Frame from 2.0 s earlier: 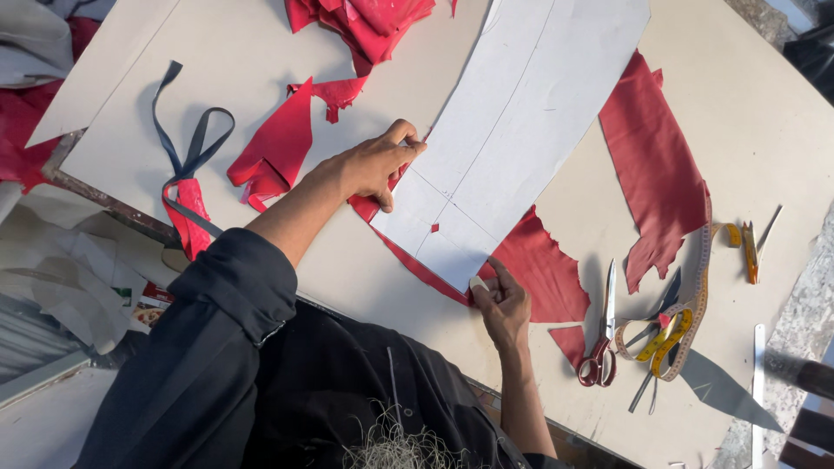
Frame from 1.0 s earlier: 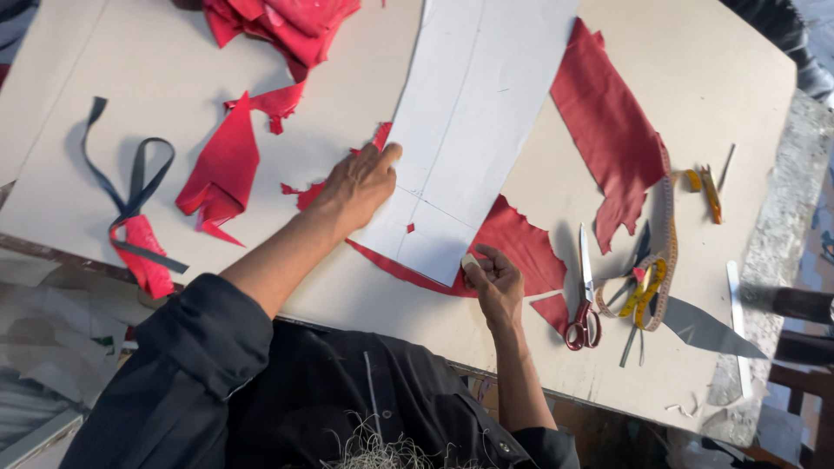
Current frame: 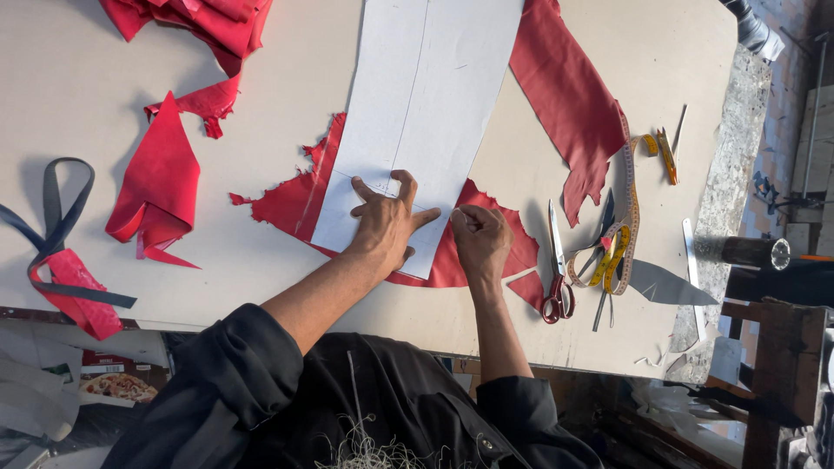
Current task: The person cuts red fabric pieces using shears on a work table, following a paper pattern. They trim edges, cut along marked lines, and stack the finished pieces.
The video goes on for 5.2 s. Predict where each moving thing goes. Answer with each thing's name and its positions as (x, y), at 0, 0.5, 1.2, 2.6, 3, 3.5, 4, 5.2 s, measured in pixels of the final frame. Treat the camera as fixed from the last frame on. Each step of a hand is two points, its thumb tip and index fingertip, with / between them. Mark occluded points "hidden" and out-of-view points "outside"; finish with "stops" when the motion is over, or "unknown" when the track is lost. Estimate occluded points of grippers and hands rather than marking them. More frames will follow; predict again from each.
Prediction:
white paper pattern: (424, 98) (422, 94) (429, 80) (430, 98) (434, 34) (396, 33) stops
tailor's chalk: (457, 214) (439, 290) hidden (446, 224) (502, 199) stops
red-handled shears: (559, 276) (559, 276) (559, 276) (559, 276) (557, 256) (546, 267) (477, 349) (417, 327)
chalk-marked red fabric panel: (424, 281) (424, 281) (424, 281) (424, 281) (424, 281) (417, 220) (389, 212) (396, 209)
left hand: (407, 250)/(433, 207) (408, 249)/(429, 207) (404, 252)/(426, 218) (349, 203)/(330, 176) (359, 4)/outside (376, 279)/(381, 269) (381, 275)/(384, 273) (386, 285)/(392, 279)
right hand: (456, 215)/(463, 211) (438, 291)/(444, 280) (466, 210)/(463, 201) (452, 225)/(453, 219) (567, 257)/(575, 245) (543, 303)/(544, 294) (466, 391)/(462, 383) (409, 333)/(398, 356)

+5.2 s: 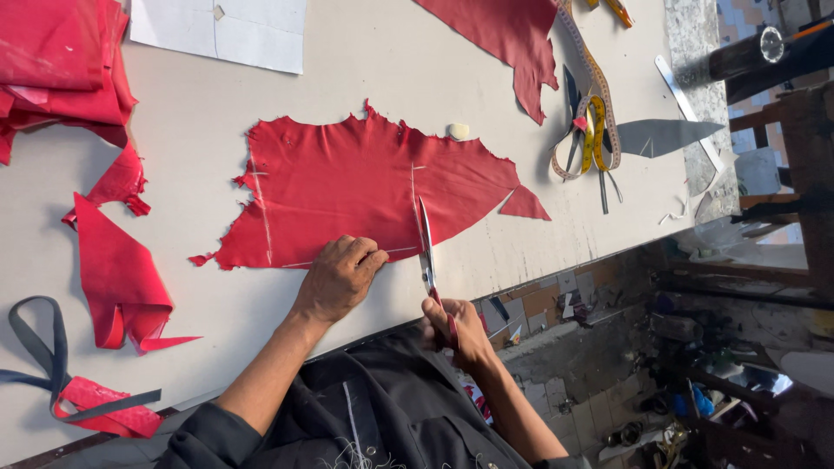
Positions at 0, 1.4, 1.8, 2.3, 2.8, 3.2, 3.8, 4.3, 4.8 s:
red-handled shears: (431, 287) (485, 228) (468, 278) (453, 268) (413, 244) (384, 228) (377, 205) (421, 246) (421, 246)
chalk-marked red fabric panel: (339, 193) (316, 260) (322, 265) (312, 267) (303, 275) (297, 275) (302, 284) (245, 333) (252, 333)
left hand: (381, 263)/(383, 255) (352, 323)/(346, 318) (388, 285)/(389, 290) (392, 286)/(392, 288) (400, 288)/(394, 287) (399, 290)/(394, 287) (368, 297)/(370, 293) (334, 266)/(328, 263) (339, 279)/(340, 275)
right hand: (424, 296)/(425, 320) (488, 243)/(494, 265) (491, 299)/(506, 305) (463, 296)/(483, 296) (424, 267)/(445, 276) (397, 252)/(426, 265) (387, 224)/(413, 236) (449, 255)/(470, 266) (433, 270)/(452, 268)

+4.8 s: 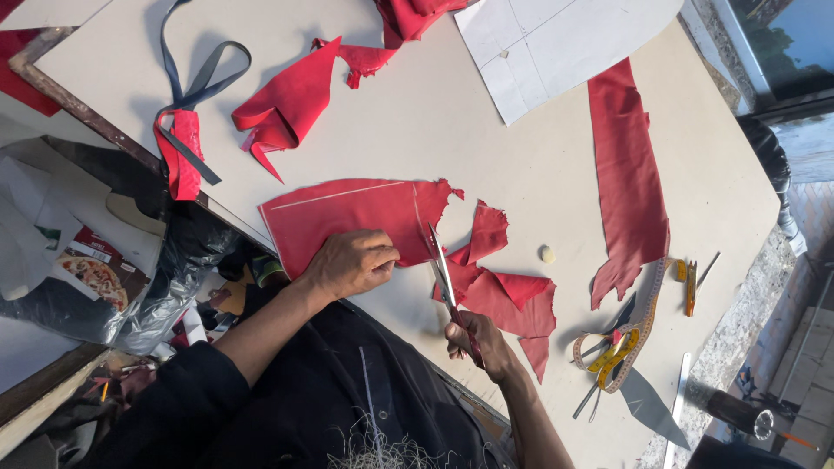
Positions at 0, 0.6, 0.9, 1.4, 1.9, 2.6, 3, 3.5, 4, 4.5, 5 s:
red-handled shears: (451, 302) (432, 268) (429, 253) (475, 336) (447, 337) (436, 317) (433, 303) (417, 264) (553, 363) (582, 334) (571, 350)
chalk-marked red fabric panel: (345, 221) (347, 223) (342, 224) (362, 227) (362, 253) (363, 252) (367, 254) (360, 253) (379, 266) (448, 142) (448, 142)
triangular red fabric offcut: (515, 302) (515, 302) (515, 302) (515, 302) (515, 302) (515, 302) (515, 302) (515, 302) (515, 302) (515, 302) (545, 291)
jagged red fabric strip: (482, 241) (482, 241) (482, 241) (482, 241) (482, 241) (482, 241) (482, 241) (482, 241) (482, 241) (517, 262) (402, 237)
small ragged red offcut: hidden hidden (468, 285) (468, 285) (468, 285) (468, 285) (468, 285) (468, 285) (468, 285) (420, 249) (362, 205)
left hand: (387, 260)/(391, 258) (386, 267)/(391, 263) (387, 275)/(392, 269) (395, 300)/(397, 279) (403, 319)/(404, 314) (403, 324)/(406, 319) (402, 327)/(405, 319) (400, 328)/(396, 325) (394, 210)/(390, 199) (512, 261)/(530, 254) (384, 219)/(398, 202)
right hand: (445, 325)/(451, 339) (420, 295)/(431, 319) (412, 282)/(429, 308) (466, 365)/(473, 382) (446, 379)/(461, 384) (427, 361)/(449, 370) (419, 336)/(442, 347) (402, 299)/(431, 311) (522, 378)/(525, 395) (556, 341)/(566, 340) (560, 291)/(569, 299)

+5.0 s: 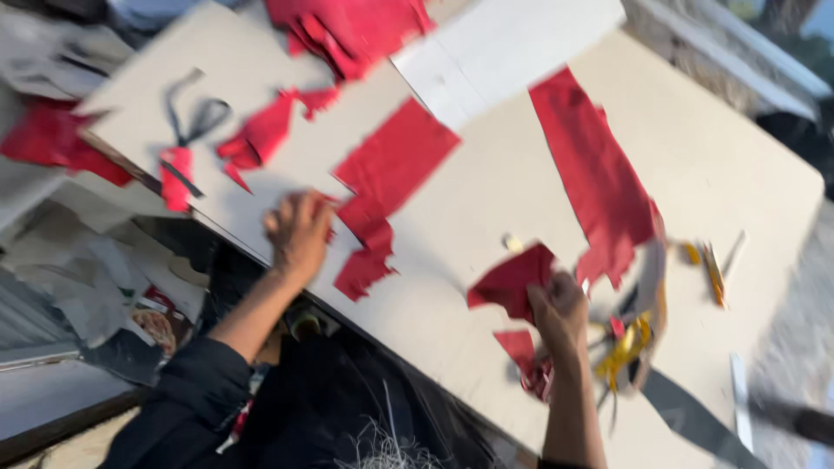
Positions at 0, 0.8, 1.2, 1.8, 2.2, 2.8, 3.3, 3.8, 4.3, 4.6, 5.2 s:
chalk-marked red fabric panel: (397, 156) (397, 156) (397, 156) (397, 156) (397, 156) (397, 156) (397, 156) (397, 156) (447, 140) (422, 109) (422, 109)
triangular red fabric offcut: (511, 283) (471, 291) (467, 291) (466, 279) (466, 269) (465, 277) stops
jagged red fabric strip: (366, 248) (366, 248) (366, 248) (366, 248) (366, 248) (366, 248) (345, 269) hidden hidden hidden hidden
small ragged red offcut: (323, 215) (299, 217) (299, 217) (299, 217) (299, 217) (299, 217) hidden hidden hidden hidden hidden
folded pointed red fabric scrap: (258, 137) (258, 137) (258, 137) (258, 137) (258, 137) (264, 134) (355, 217) (277, 195) (250, 95) stops
black strap with red fabric: (180, 150) (180, 150) (180, 150) (180, 150) (180, 150) (164, 147) (230, 185) (174, 148) (150, 64) (152, 46) (152, 46)
folded red fabric band: hidden hidden hidden hidden outside outside outside outside outside outside (347, 197)
left hand: (339, 222)/(349, 205) (433, 252)/(414, 252) (447, 279)/(452, 268) (470, 348)/(492, 316) (461, 333)/(480, 293) (277, 157)/(247, 105) (319, 242)/(329, 216) (273, 200)/(288, 176) (265, 100)/(280, 44) outside (280, 189)/(288, 184)
right hand: (528, 281)/(541, 290) (522, 319)/(532, 318) (498, 283)/(510, 281) (501, 267)/(509, 271) (488, 275)/(495, 267) (388, 274)/(401, 257) (362, 242)/(369, 237) (293, 205)/(300, 193) (436, 179)/(440, 172) (361, 110)/(373, 104) (403, 164)/(402, 162)

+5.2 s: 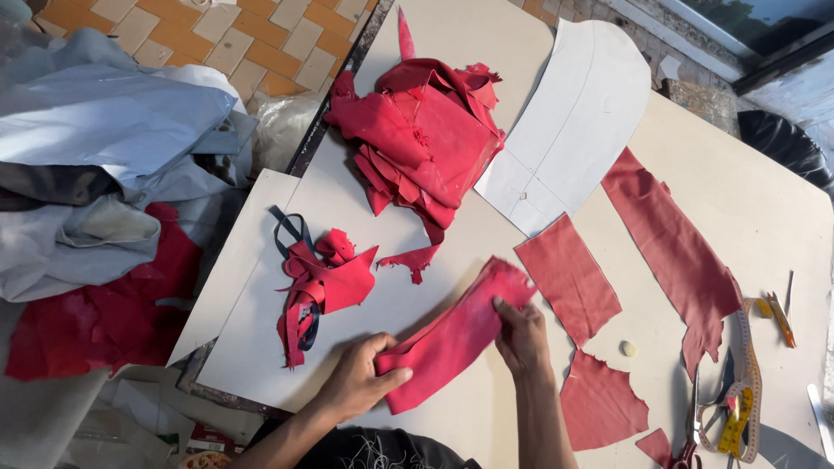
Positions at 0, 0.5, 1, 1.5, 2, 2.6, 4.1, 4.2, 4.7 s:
folded pointed red fabric scrap: (341, 278) (341, 278) (349, 255) (356, 249) stops
black strap with red fabric: (300, 306) (300, 306) (292, 229) (296, 277) stops
folded red fabric band: (452, 339) (418, 368) (424, 365) (430, 365) (427, 364) (427, 364) hidden hidden hidden
stack of red fabric panels: hidden hidden (436, 135) (436, 135) (434, 129) (450, 125) (423, 360) stops
long red fabric panel: hidden hidden hidden hidden hidden hidden (438, 140) (443, 137) (460, 264)
crumpled red fabric remnant: (404, 130) (397, 125) (336, 155) stops
left hand: (408, 373)/(403, 354) (374, 380)/(366, 355) (335, 289)/(337, 272) (379, 359)/(375, 351) (322, 377)/(321, 370) (343, 346)/(340, 334) (318, 355)/(316, 336) (317, 354)/(314, 335) (400, 313)/(364, 229)
right hand: (504, 293)/(495, 285) (413, 160)/(428, 167) (478, 309)/(474, 304) (436, 190)/(439, 171) (428, 176)/(428, 147) (526, 104)/(528, 79) (473, 160)/(480, 178) (478, 152)/(486, 167) (501, 248)/(498, 213)

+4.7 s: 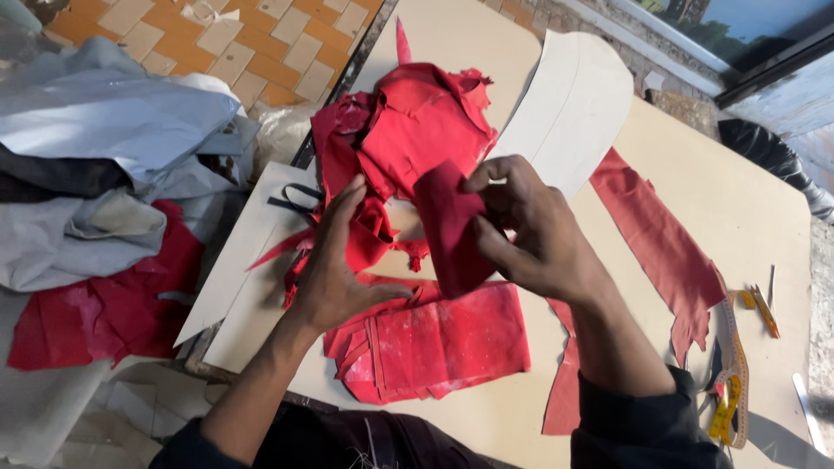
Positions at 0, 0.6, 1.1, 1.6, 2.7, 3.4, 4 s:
long red fabric panel: (456, 228) (419, 346) (412, 348) (412, 348) (412, 348) hidden hidden
folded square red fabric piece: (417, 143) (422, 149) (428, 128) (406, 275) (418, 352) stops
irregular red fabric piece: hidden hidden hidden (412, 153) (427, 159) (440, 133) (363, 302)
left hand: (400, 290)/(367, 211) (364, 332)/(360, 310) (334, 346)/(332, 330) (347, 247)/(425, 272) (331, 354)/(333, 340) (349, 347)/(351, 330) (345, 272)/(352, 267)
right hand: (493, 224)/(490, 191) (440, 232)/(437, 223) (459, 144)/(458, 134) (451, 309)/(450, 289) (461, 179)/(470, 196) (429, 162)/(439, 168) (449, 381)/(452, 375)

